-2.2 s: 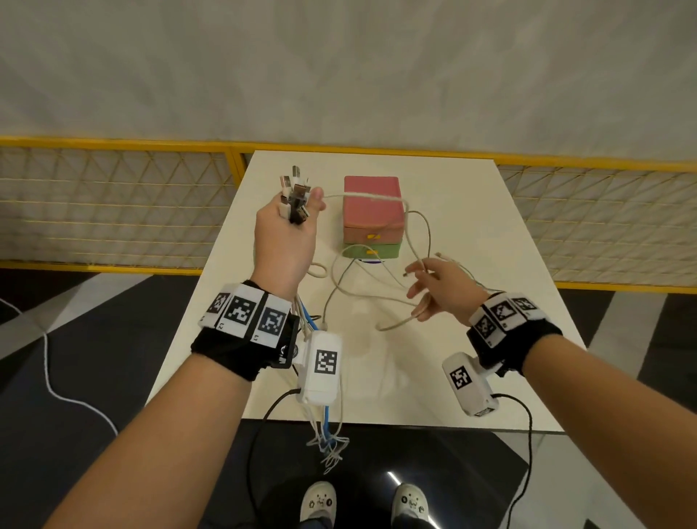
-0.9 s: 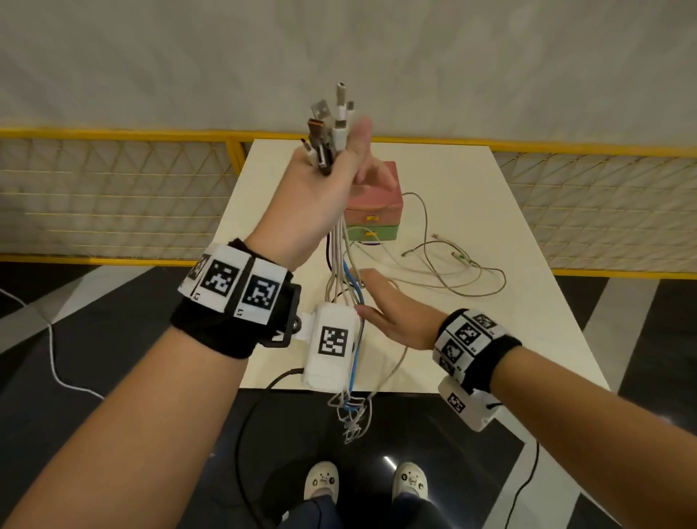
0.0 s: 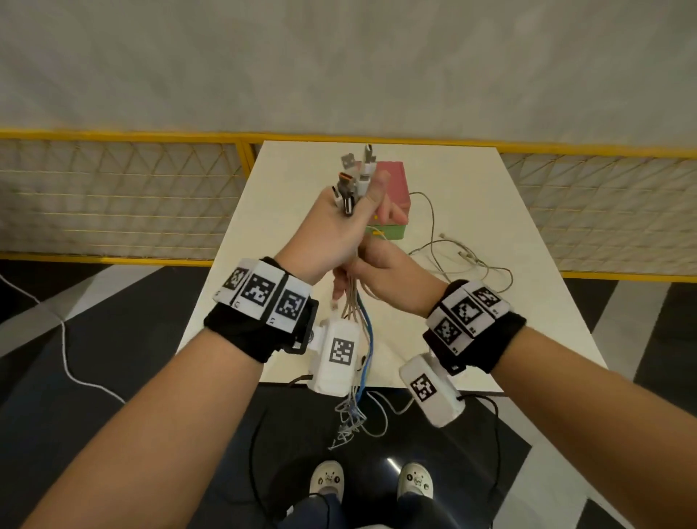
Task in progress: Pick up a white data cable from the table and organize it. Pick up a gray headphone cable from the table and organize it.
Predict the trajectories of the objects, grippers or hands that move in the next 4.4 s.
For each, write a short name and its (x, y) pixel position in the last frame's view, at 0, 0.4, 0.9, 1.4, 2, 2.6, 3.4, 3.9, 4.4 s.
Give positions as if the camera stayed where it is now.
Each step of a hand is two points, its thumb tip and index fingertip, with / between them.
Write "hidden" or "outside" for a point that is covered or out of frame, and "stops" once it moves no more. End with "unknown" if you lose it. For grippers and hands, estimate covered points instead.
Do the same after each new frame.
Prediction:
bundle of cables: (355, 297) (355, 262) (379, 300) (378, 306) (398, 301) (401, 294) (397, 289) (371, 261) (362, 253)
white data cable: (357, 305) (385, 360) hidden hidden hidden hidden hidden hidden hidden
gray headphone cable: (433, 249) (433, 249) (433, 249) (433, 249) (433, 249) (433, 249) (433, 249) (433, 249) (440, 217)
left hand: (383, 167)/(379, 221) (360, 129)/(364, 188) (403, 213)/(401, 198) (404, 193)/(395, 209) (424, 226)/(381, 162) (414, 192)/(403, 172) (414, 219)/(405, 243) (392, 165)/(373, 187) (385, 161)/(371, 188)
right hand: (335, 258)/(337, 262) (350, 303)/(350, 299) (349, 251)/(365, 253) (357, 242)/(373, 257) (375, 212)/(388, 241) (384, 210)/(396, 238) (368, 271)/(363, 242) (355, 300)/(375, 291) (437, 242)/(436, 243)

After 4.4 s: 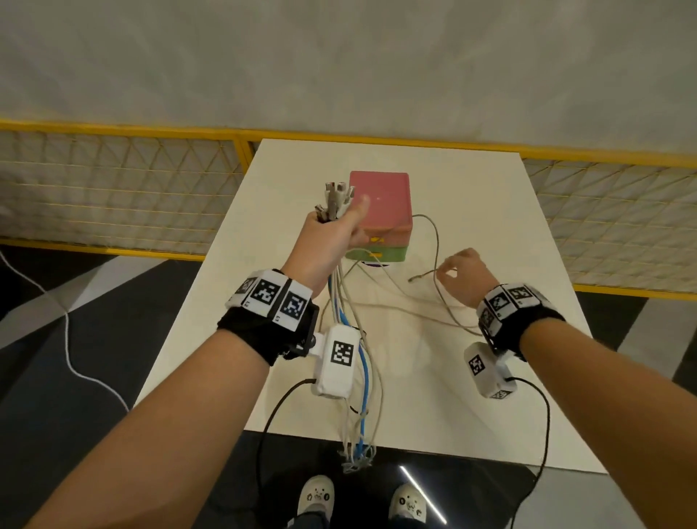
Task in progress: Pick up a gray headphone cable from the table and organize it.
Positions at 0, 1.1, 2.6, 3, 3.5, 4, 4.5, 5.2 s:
bundle of cables: (340, 305) (378, 290) (324, 293) (326, 308) (314, 313) (289, 317) (286, 307) (324, 350)
gray headphone cable: (437, 267) (416, 274) (451, 150) (417, 130) (433, 134) (389, 110) (375, 290) (370, 458)
left hand: (372, 195)/(354, 226) (408, 183)/(426, 206) (341, 122)/(356, 151) (383, 144)/(371, 99) (324, 138)/(337, 152) (294, 142)/(312, 170) (296, 174)/(267, 166) (380, 190)/(385, 276)
right hand: (439, 274)/(439, 274) (412, 277)/(395, 266) (456, 157)/(446, 161) (418, 125)/(416, 132) (464, 143)/(448, 160) (510, 150)/(490, 163) (434, 399)/(458, 400) (327, 302)/(319, 309)

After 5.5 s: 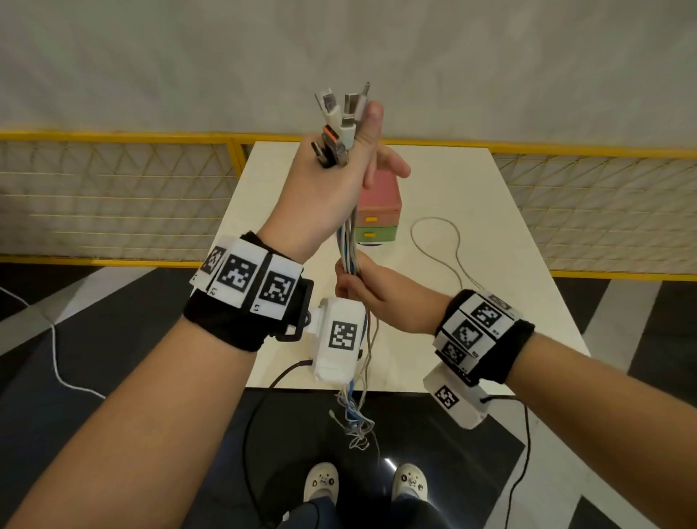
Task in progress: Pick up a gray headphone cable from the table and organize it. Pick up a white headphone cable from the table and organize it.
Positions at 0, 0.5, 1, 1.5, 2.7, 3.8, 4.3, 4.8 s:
bundle of cables: (347, 251) (337, 249) (320, 297) (338, 289) (309, 205) (332, 251) (319, 270) (364, 324)
white headphone cable: (449, 256) (449, 256) (449, 256) (458, 262) (424, 201) (448, 211) (405, 261) hidden
left hand: (371, 104)/(361, 185) (339, 72)/(340, 152) (362, 187)/(338, 222) (364, 192)/(348, 223) (288, 82)/(300, 95) (394, 165)/(384, 186) (360, 149)/(363, 190) (435, 212)/(431, 245)
right hand: (343, 273)/(345, 282) (337, 301)/(332, 295) (401, 342)/(391, 314) (463, 313)/(459, 310) (427, 243)/(435, 265) (404, 182)/(398, 202) (372, 275)/(358, 262) (356, 288)/(342, 255)

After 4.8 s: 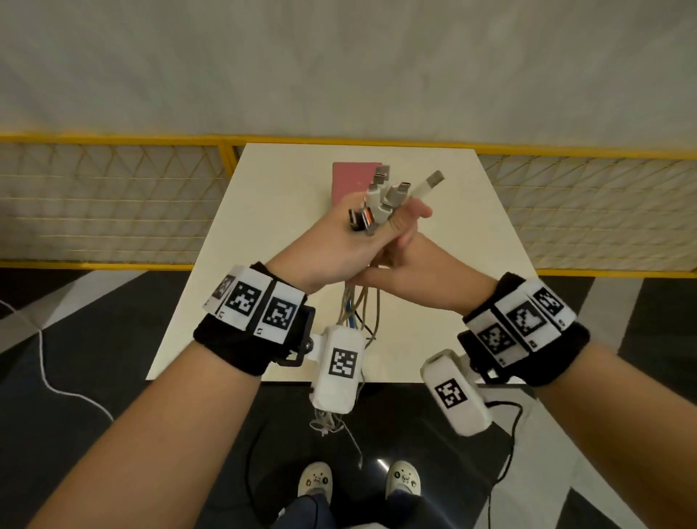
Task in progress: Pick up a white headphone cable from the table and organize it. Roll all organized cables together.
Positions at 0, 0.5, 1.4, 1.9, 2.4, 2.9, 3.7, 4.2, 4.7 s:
bundle of cables: (351, 305) (389, 302) (393, 313) (397, 309) (376, 279) (400, 285) (380, 214) (409, 240) (388, 219)
left hand: (415, 197)/(414, 230) (428, 206)/(404, 208) (426, 181)/(416, 224) (428, 178)/(405, 201) (371, 136)/(355, 175) (399, 188)/(396, 211) (303, 117)/(302, 131) (401, 145)/(404, 134) (332, 107)/(339, 94)
right hand: (343, 272)/(330, 241) (353, 259)/(360, 261) (358, 249)/(374, 273) (362, 251)/(383, 242) (361, 238)/(361, 257) (370, 223)/(386, 232) (383, 221)/(384, 238) (376, 195)/(375, 216) (386, 225)/(386, 245)

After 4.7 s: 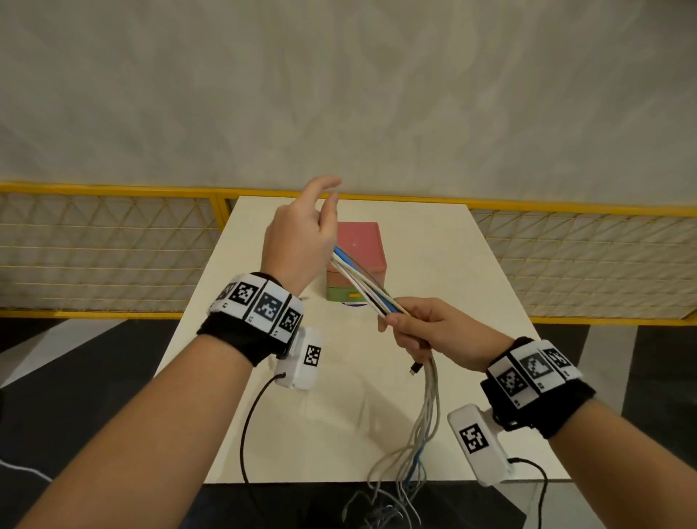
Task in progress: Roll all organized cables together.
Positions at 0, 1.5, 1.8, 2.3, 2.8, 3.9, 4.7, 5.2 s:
bundle of cables: (390, 309) (439, 299) (426, 286) (361, 156) (359, 147) (385, 238) (391, 254) (412, 293)
left hand: (329, 192)/(337, 177) (394, 211)/(397, 223) (391, 254)/(375, 259) (317, 101)/(316, 151) (317, 127)/(308, 168) (387, 253)/(382, 262) (370, 278)/(360, 285) (381, 267)/(383, 270)
right hand: (388, 315)/(387, 336) (364, 261)/(367, 269) (380, 254)/(386, 239) (367, 290)/(360, 290) (424, 242)/(418, 244) (409, 238)/(411, 243) (408, 240)/(403, 241) (388, 269)/(375, 256)

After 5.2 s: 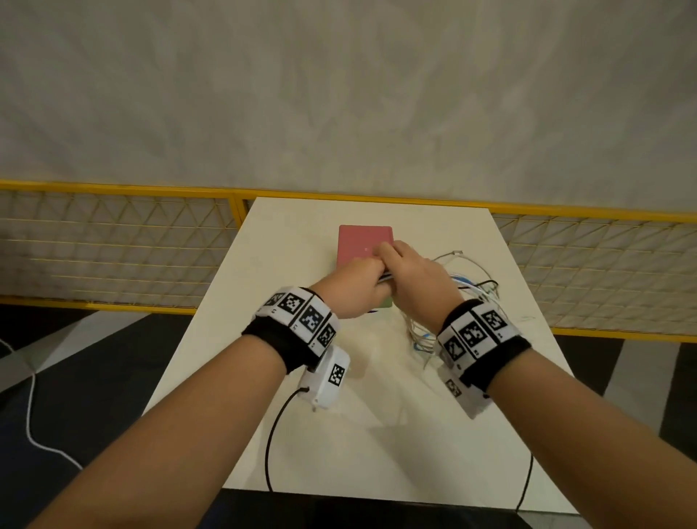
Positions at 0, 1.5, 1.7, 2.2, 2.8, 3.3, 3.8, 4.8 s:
bundle of cables: (419, 305) (431, 334) (463, 322) (464, 321) (463, 325) (418, 340) (429, 332) (435, 317)
left hand: (387, 277)/(390, 279) (425, 270)/(415, 258) (419, 240)/(423, 256) (421, 258)/(441, 230) (418, 227)/(444, 232) (433, 245)/(419, 252) (356, 201)/(356, 217) (392, 274)/(366, 268)
right hand: (394, 279)/(381, 264) (399, 287)/(397, 292) (391, 282)/(396, 289) (386, 292)/(390, 296) (383, 286)/(392, 287) (370, 249)/(407, 207) (377, 272)/(378, 291) (399, 273)/(402, 288)

